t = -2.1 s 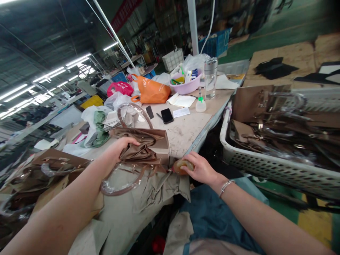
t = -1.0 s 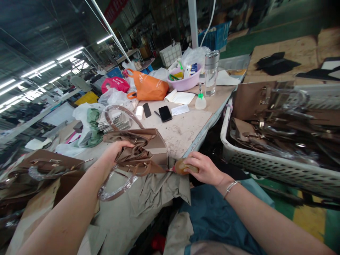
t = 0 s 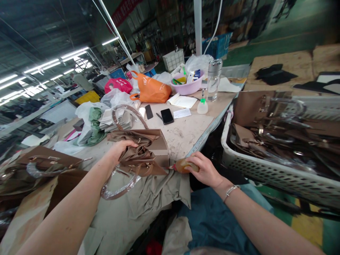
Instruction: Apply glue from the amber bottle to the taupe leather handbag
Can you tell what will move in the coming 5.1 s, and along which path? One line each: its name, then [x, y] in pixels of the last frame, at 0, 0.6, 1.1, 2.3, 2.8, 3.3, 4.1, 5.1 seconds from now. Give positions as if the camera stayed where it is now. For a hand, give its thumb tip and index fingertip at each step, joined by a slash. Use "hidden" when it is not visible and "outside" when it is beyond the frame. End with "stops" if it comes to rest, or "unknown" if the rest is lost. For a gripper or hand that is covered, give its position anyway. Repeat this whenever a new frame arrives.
amber glue bottle: [185, 166] [186, 157] [187, 153] [187, 151] [187, 150] [186, 156] [187, 149] [185, 150]
right hand: [189, 166]/[186, 162] [187, 156]/[186, 153] [187, 151]/[188, 146] [187, 151]/[187, 147] [188, 150]/[188, 146] [185, 154]/[186, 149] [188, 148]/[189, 144] [187, 148]/[188, 145]

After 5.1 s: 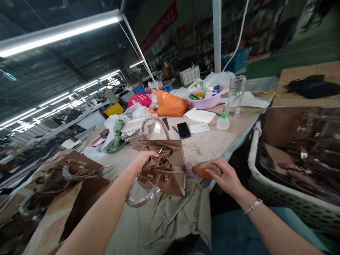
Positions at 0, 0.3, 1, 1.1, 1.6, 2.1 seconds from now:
amber glue bottle: [206, 170] [207, 168] [209, 168] [208, 169] [209, 165] [210, 164]

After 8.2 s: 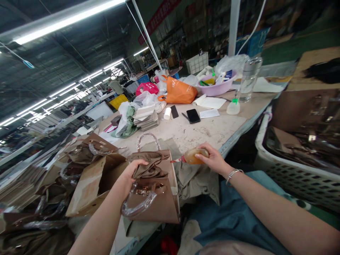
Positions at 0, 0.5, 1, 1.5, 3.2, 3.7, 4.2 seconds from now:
taupe leather handbag: hidden [154, 186] [156, 185] [156, 186] [148, 169] [171, 170] [177, 171]
amber glue bottle: [195, 157] [195, 153] [197, 157] [198, 151] [223, 137] [208, 133] [207, 141]
right hand: [197, 154]/[198, 150] [197, 151]/[199, 148] [197, 155]/[198, 150] [200, 150]/[202, 146] [226, 136]/[222, 137] [207, 138]/[212, 136] [209, 146]/[217, 136]

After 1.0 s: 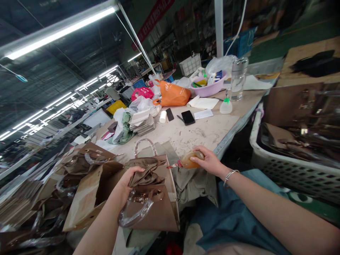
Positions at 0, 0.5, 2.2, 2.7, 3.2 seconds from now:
taupe leather handbag: [151, 193] [153, 193] [144, 177] [167, 175] [173, 175]
amber glue bottle: [192, 160] [192, 154] [216, 138] [201, 134] [202, 142]
left hand: [145, 170]/[149, 174] [145, 170]/[147, 173] [149, 188]/[146, 185] [169, 190]/[168, 185] [177, 183]/[181, 181]
right hand: [192, 158]/[193, 153] [194, 152]/[196, 148] [219, 137]/[215, 137] [201, 139]/[207, 137] [204, 148]/[211, 136]

